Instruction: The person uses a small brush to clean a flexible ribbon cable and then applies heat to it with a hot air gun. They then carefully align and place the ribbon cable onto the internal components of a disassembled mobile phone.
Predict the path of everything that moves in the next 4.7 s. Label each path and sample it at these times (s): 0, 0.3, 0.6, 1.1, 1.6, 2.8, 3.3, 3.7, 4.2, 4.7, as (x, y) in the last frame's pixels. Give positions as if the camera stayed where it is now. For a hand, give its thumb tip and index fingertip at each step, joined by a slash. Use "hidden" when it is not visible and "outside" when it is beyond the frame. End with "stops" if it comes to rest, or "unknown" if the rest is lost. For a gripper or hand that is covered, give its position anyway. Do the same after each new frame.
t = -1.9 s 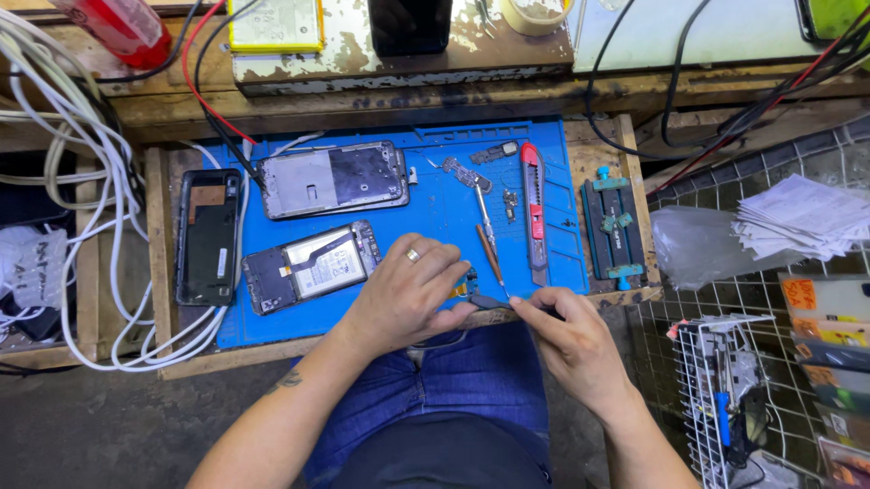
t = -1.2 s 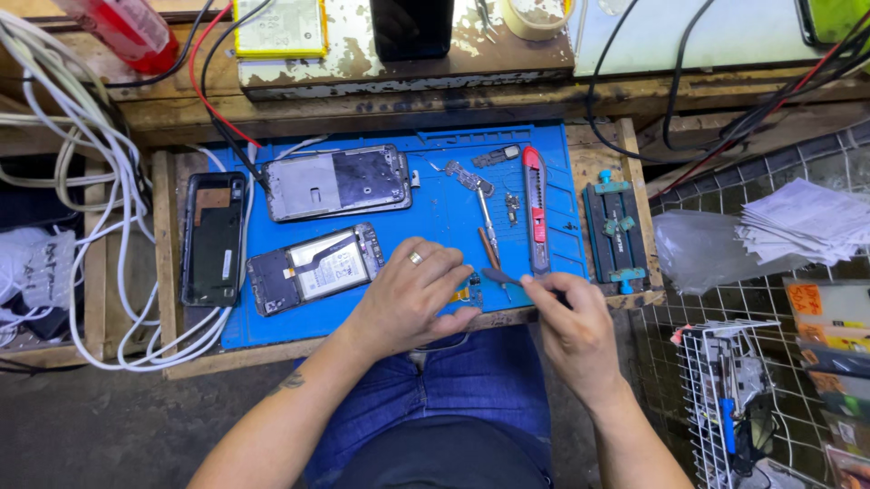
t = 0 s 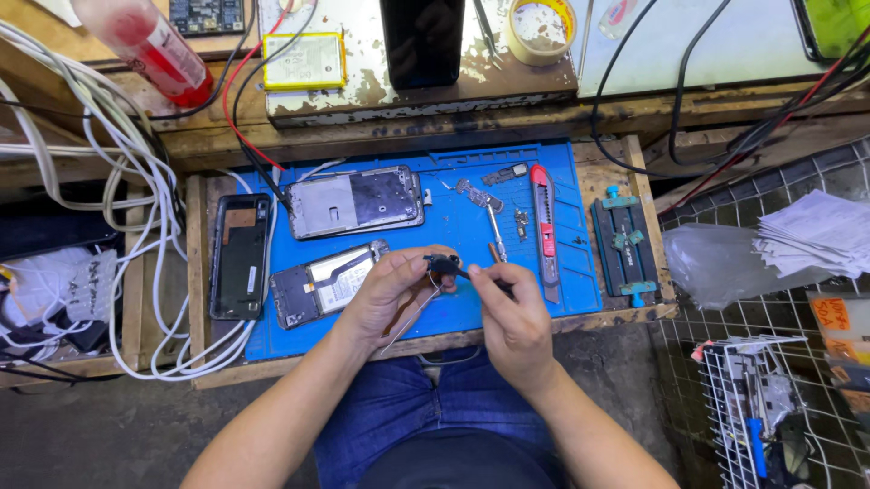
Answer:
small black brush: (492, 281) (502, 280) (494, 279) (484, 279) (488, 259) (493, 278) (488, 287) stops
left hand: (420, 262)/(453, 258) (423, 263)/(455, 261) (420, 253)/(447, 262) (412, 246)/(438, 255) (418, 254)/(447, 257) (449, 285)/(457, 265) stops
right hand: (486, 297)/(473, 270) (497, 294)/(484, 266) (489, 293)/(473, 267) (483, 291)/(468, 265) (498, 279)/(493, 250) (507, 305)/(500, 277) (500, 308)/(490, 282) stops

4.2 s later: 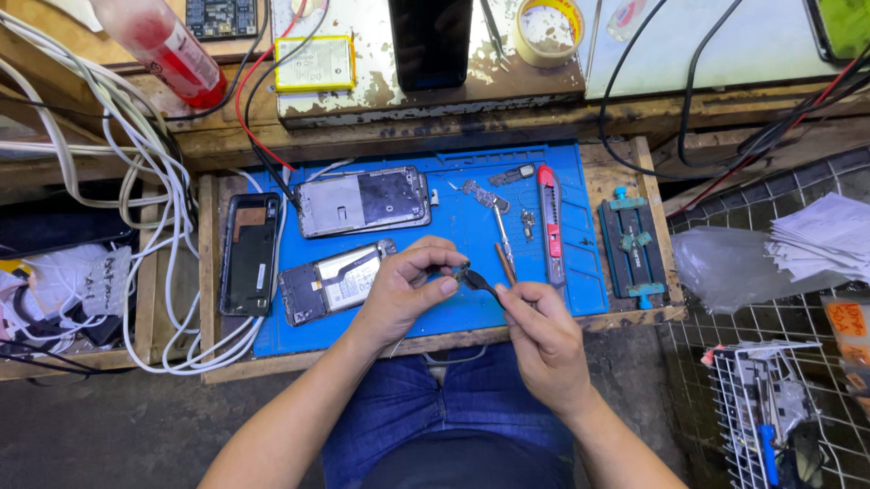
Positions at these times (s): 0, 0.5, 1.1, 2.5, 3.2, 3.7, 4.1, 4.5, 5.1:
small black brush: (492, 291) (492, 288) (493, 284) (522, 283) (521, 306) (586, 282) (588, 256) (583, 246) (602, 222)
orange ribbon cable with small circuit board: (444, 273) (445, 271) (444, 272) (462, 291) (474, 304) (462, 297) (468, 291) stops
left hand: (456, 286)/(465, 266) (455, 284)/(461, 265) (457, 287)/(463, 266) (473, 303)/(469, 270) (485, 320)/(476, 279) (470, 313)/(460, 273) stops
right hand: (506, 311)/(497, 285) (508, 312)/(498, 285) (510, 310)/(500, 284) (536, 304)/(528, 277) (546, 321)/(520, 293) (593, 298)/(586, 272) (588, 274)/(591, 250) (593, 267)/(595, 243) (602, 241)/(602, 220)

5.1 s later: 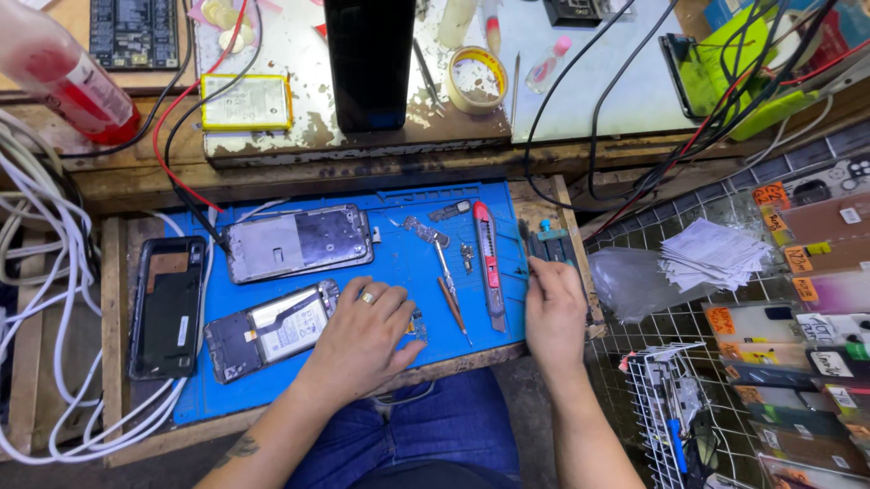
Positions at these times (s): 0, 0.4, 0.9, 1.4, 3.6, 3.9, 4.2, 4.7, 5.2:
black hot air gun: hidden hidden hidden hidden outside outside outside (573, 169) (551, 288)
right hand: (534, 277)/(533, 258) (540, 253)/(543, 235) (810, 94)/(814, 78) (712, 57)/(716, 42) outside outside outside (582, 254)/(629, 214) (596, 355)/(638, 353)

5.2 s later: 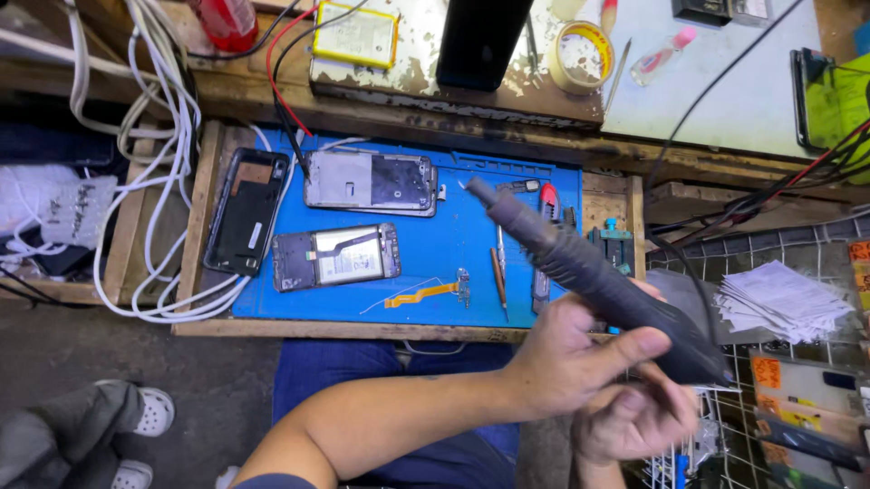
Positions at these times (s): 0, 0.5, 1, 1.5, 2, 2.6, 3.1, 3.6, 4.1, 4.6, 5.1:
orange ribbon cable with small circuit board: (442, 289) (442, 289) (442, 289) (456, 285) (457, 283) (456, 280) (451, 275) (453, 275) (454, 273) (455, 281) (456, 287)
black hot air gun: (605, 288) (693, 328) (693, 360) (575, 292) (566, 278) (621, 307) (643, 318) (619, 303) (618, 302) (668, 313) (611, 301)
left hand: (656, 344)/(656, 320) (679, 413)/(703, 363) (450, 300)/(449, 267) (444, 290)/(435, 283) (443, 290)/(434, 283) (445, 288)/(438, 281) (440, 288)/(436, 286) (441, 288)/(439, 285) (444, 288)/(440, 287) (446, 290)/(447, 279) (451, 299)/(448, 284)
right hand: (630, 363)/(674, 373) (761, 395)/(760, 340) (755, 431)/(778, 341) (557, 306)/(589, 263) (543, 291)/(583, 250) (611, 327)/(645, 278) (650, 355)/(690, 301) (615, 328)/(684, 296) (606, 324)/(671, 295) (690, 332)/(729, 319) (606, 318)/(659, 282)

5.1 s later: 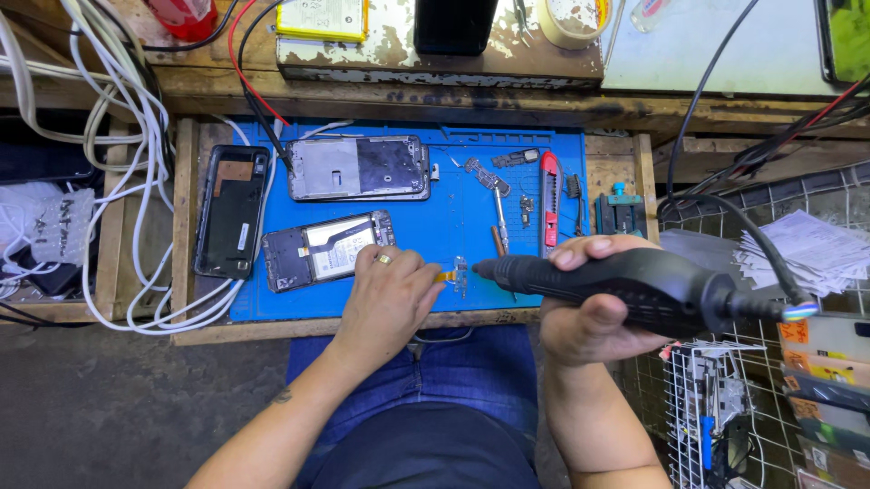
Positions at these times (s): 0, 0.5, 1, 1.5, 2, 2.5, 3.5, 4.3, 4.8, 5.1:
black hot air gun: (608, 285) (579, 283) (586, 297) (583, 300) (586, 294) (584, 299) (584, 283) (658, 315) (723, 334) outside
right hand: (602, 305)/(661, 260) (565, 299)/(621, 246) (575, 327)/(598, 266) (563, 330)/(653, 276) (569, 328)/(638, 271) (565, 325)/(644, 273) (571, 309)/(615, 247) (679, 370)/(664, 276) (769, 399)/(725, 302) outside

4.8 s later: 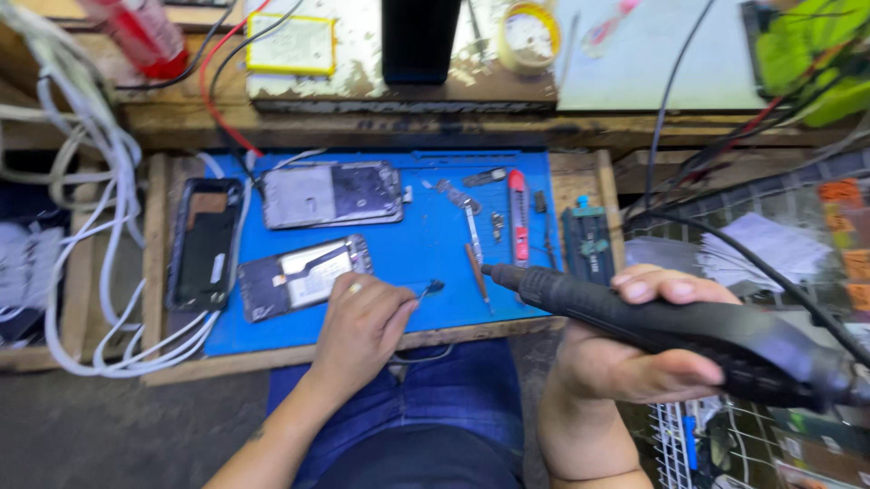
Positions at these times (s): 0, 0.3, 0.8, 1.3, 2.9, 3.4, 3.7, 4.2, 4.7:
orange ribbon cable with small circuit board: (426, 291) (426, 306) (426, 305) (418, 292) hidden hidden hidden (423, 266) (410, 287)
black hot air gun: (666, 326) (818, 292) outside outside outside outside outside hidden hidden
right hand: (716, 383)/(674, 298) outside outside outside outside outside outside outside (529, 180)/(521, 172)

